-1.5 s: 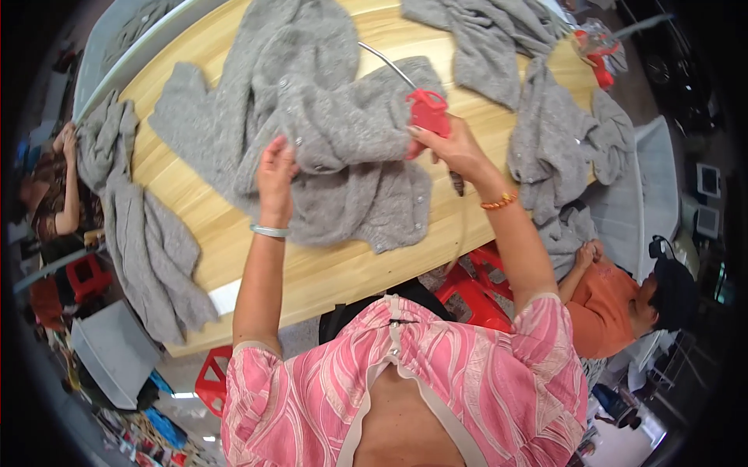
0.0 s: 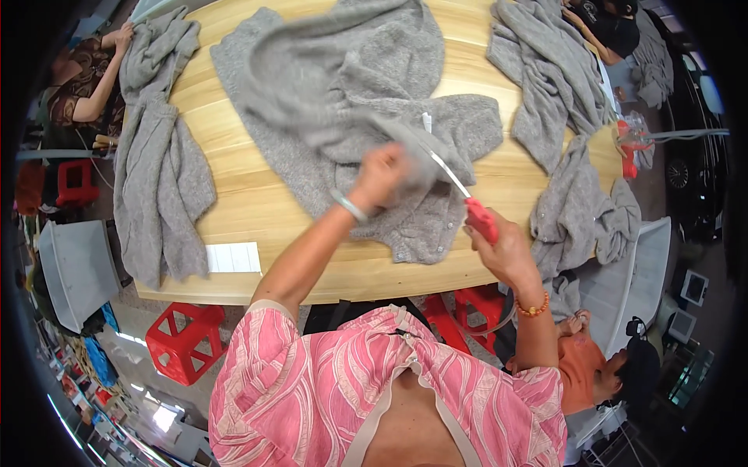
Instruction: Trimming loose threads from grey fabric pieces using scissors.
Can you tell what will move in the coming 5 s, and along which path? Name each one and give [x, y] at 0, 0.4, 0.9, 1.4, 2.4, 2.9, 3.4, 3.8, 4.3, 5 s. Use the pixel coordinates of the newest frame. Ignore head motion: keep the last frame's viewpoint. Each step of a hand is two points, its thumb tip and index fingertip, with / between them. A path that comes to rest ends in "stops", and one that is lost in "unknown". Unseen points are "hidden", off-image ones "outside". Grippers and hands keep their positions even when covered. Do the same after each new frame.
red-handled trimming tool: [475, 210] [475, 203] [480, 209] [449, 203] [440, 180] [438, 167] [427, 129] [412, 119] [411, 96] [430, 121]
grey knit cardigan: [368, 111] [396, 128] [398, 120] [407, 130] [400, 126] [390, 123] [391, 114] [387, 111] [385, 108] [390, 113]
left hand: [410, 167]/[408, 170] [374, 165]/[371, 161] [408, 87]/[399, 55] [385, 119]/[391, 111] [385, 118]/[381, 106] [342, 64]/[361, 76] [366, 63]/[364, 62] [356, 66]/[358, 67] [359, 41]/[363, 45] [353, 87]/[355, 94]
right hand: [474, 229]/[477, 218] [480, 219]/[482, 211] [478, 225]/[481, 215] [459, 227]/[466, 218] [454, 206]/[459, 196] [450, 188]/[454, 179] [438, 152]/[446, 147] [422, 143]/[432, 139] [421, 117]/[430, 114] [433, 142]/[442, 137]

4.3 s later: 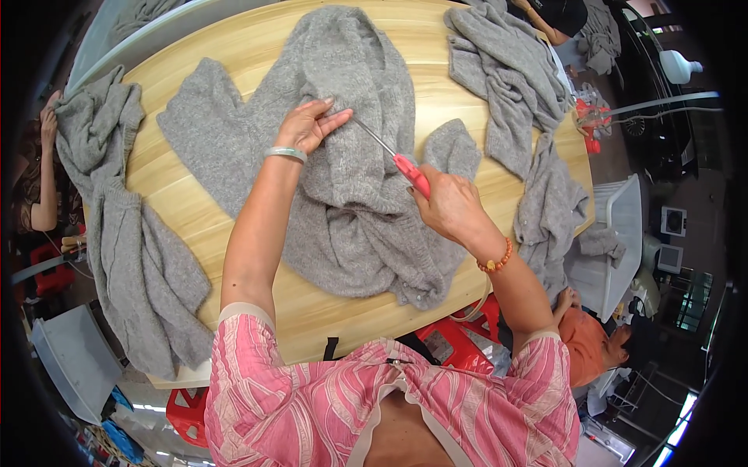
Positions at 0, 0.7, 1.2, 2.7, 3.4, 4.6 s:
red-handled trimming tool: [403, 166] [427, 191] [410, 241] [606, 218] [548, 299] [491, 296]
grey knit cardigan: [365, 163] [375, 174] [374, 181] [550, 219] [565, 239] [565, 239]
left hand: [328, 98]/[331, 100] [333, 156]/[335, 160] [333, 165]/[337, 170] [489, 274]/[500, 246] [433, 283]/[447, 261] [458, 234]/[460, 208]
right hand: [418, 189]/[426, 183] [434, 214]/[441, 206] [428, 262]/[434, 251] [604, 226]/[604, 228] [540, 309]/[547, 301] [492, 315]/[494, 303]

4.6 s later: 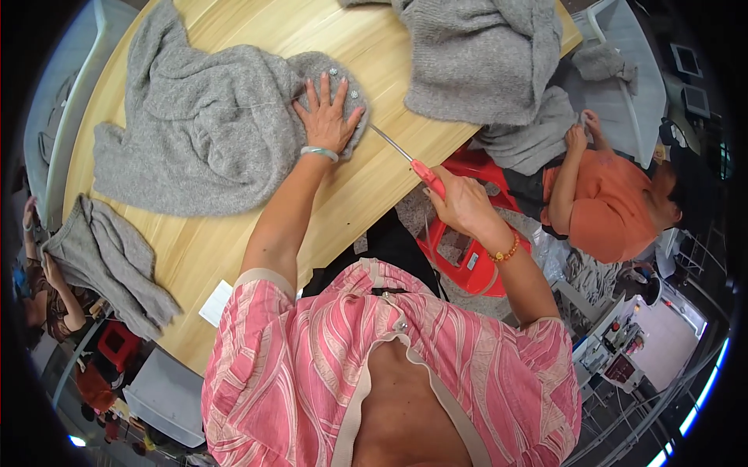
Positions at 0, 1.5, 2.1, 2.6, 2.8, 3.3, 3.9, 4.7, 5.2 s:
red-handled trimming tool: [421, 170] [271, 168] [383, 103] [414, 91] [382, 96] [331, 112] [321, 91] [304, 66] [301, 38]
grey knit cardigan: [216, 123] [216, 123] [249, 124] [297, 93] [292, 87] [291, 83] [289, 84] [282, 73] [286, 71]
left hand: [359, 111]/[344, 83] [331, 204]/[330, 196] [163, 125]/[158, 125] [307, 126]/[286, 120] [281, 115]/[247, 117] [260, 99]/[257, 97] [245, 84]/[247, 84] [237, 67]/[236, 65] [235, 36]/[233, 39]
right hand: [430, 196]/[432, 178] [296, 174]/[289, 155] [380, 133]/[369, 109] [422, 112]/[414, 86] [393, 115]/[392, 94] [353, 128]/[359, 116] [344, 104]/[347, 93] [328, 76]/[334, 65] [321, 52]/[328, 42]

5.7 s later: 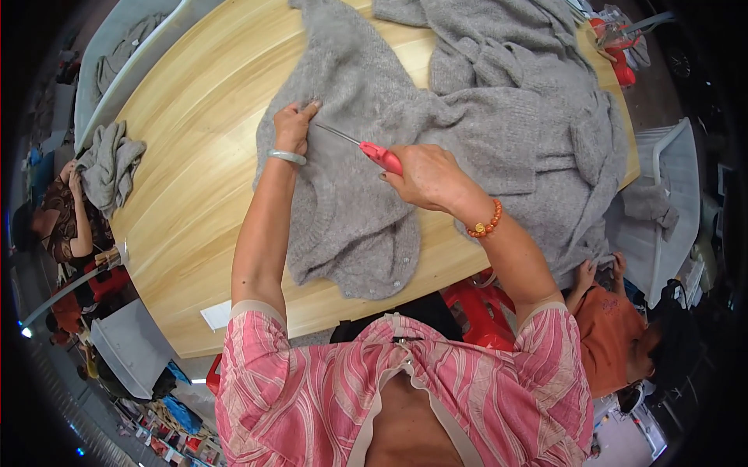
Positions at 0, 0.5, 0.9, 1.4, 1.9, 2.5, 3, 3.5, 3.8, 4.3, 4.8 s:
red-handled trimming tool: [370, 151] [374, 207] [436, 207] [422, 223] [340, 218] [514, 134] [573, 138] [583, 148] [573, 144] [549, 150] [545, 153]
grey knit cardigan: [351, 146] [350, 161] [349, 154] [258, 235] [90, 314] [140, 277] stops
grey knit cardigan: [497, 53] [497, 53] [497, 53] [497, 53] [497, 53] [497, 53] [497, 53] [526, 40] [426, 94] [349, 184] [357, 202]
grey knit cardigan: hidden hidden hidden hidden hidden outside outside outside [299, 11] [198, 121] [203, 131]
left hand: [318, 102]/[316, 103] [309, 149]/[306, 144] [309, 254]/[292, 230] [139, 343]/[120, 303] unknown
right hand: [391, 169]/[400, 156] [396, 222]/[403, 213] [439, 230]/[444, 213] [422, 246]/[425, 232] [339, 240]/[347, 223] [508, 147]/[515, 138] [566, 143]/[567, 135] [574, 150]/[572, 150] [564, 150]/[562, 153] [539, 162]/[544, 151] [539, 169]/[545, 154]

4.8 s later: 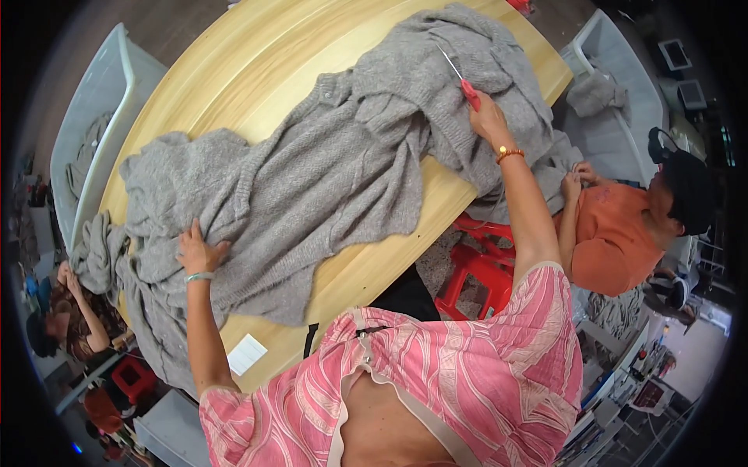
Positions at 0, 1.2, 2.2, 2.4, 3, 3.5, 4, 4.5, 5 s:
red-handled trimming tool: [469, 90] [445, 63] [294, 251] [317, 252] [345, 251] [362, 255] [358, 252] [395, 213] [402, 187]
grey knit cardigan: [321, 193] [357, 103] [198, 309] [211, 280] [233, 265] [231, 264] [236, 256] [216, 249] [258, 232]
grey knit cardigan: [181, 193] [175, 179] stops
left hand: [222, 246]/[194, 218] [192, 174]/[186, 154] [223, 199]/[211, 188] [216, 199]/[214, 192] [239, 213]/[243, 203] [242, 224]/[247, 222] [230, 193]/[234, 195] [223, 160]/[205, 165] [390, 269]/[391, 260]
right hand: [470, 105]/[470, 91] [440, 78]/[437, 75] [316, 267]/[301, 243] [336, 267]/[327, 246] [362, 268]/[353, 247] [375, 271]/[372, 249] [373, 266]/[368, 248] [403, 225]/[396, 206] [410, 198]/[398, 181]

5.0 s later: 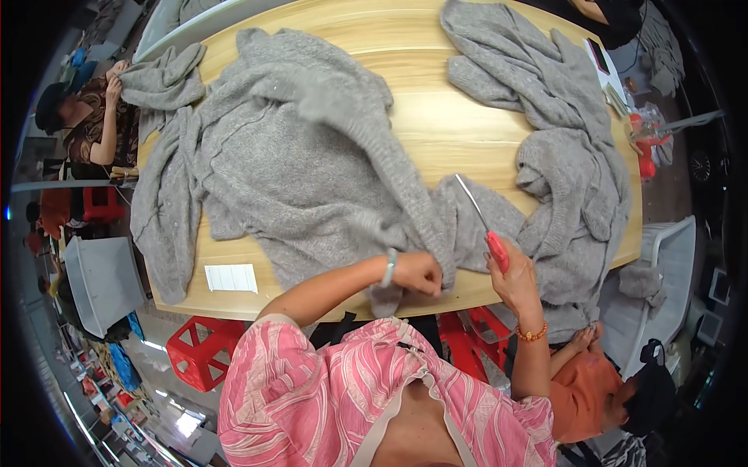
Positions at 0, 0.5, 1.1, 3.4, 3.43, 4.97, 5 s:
red-handled trimming tool: [494, 243] [456, 221] [377, 157] [420, 228] [426, 237] hidden hidden
grey knit cardigan: [345, 181] [330, 184] [306, 197] [343, 190] [343, 193] [612, 219] [621, 225]
left hand: [429, 293]/[433, 287] [307, 115]/[317, 116] [364, 173]/[369, 178] [349, 163]/[334, 129] [347, 159]/[334, 127] [651, 347]/[669, 335] [647, 325]/[665, 313]
right hand: [494, 255]/[495, 236] [458, 236]/[459, 220] [367, 179]/[374, 159] [423, 249]/[428, 236] [433, 254]/[438, 241] [615, 285]/[623, 273] [629, 281]/[638, 270]

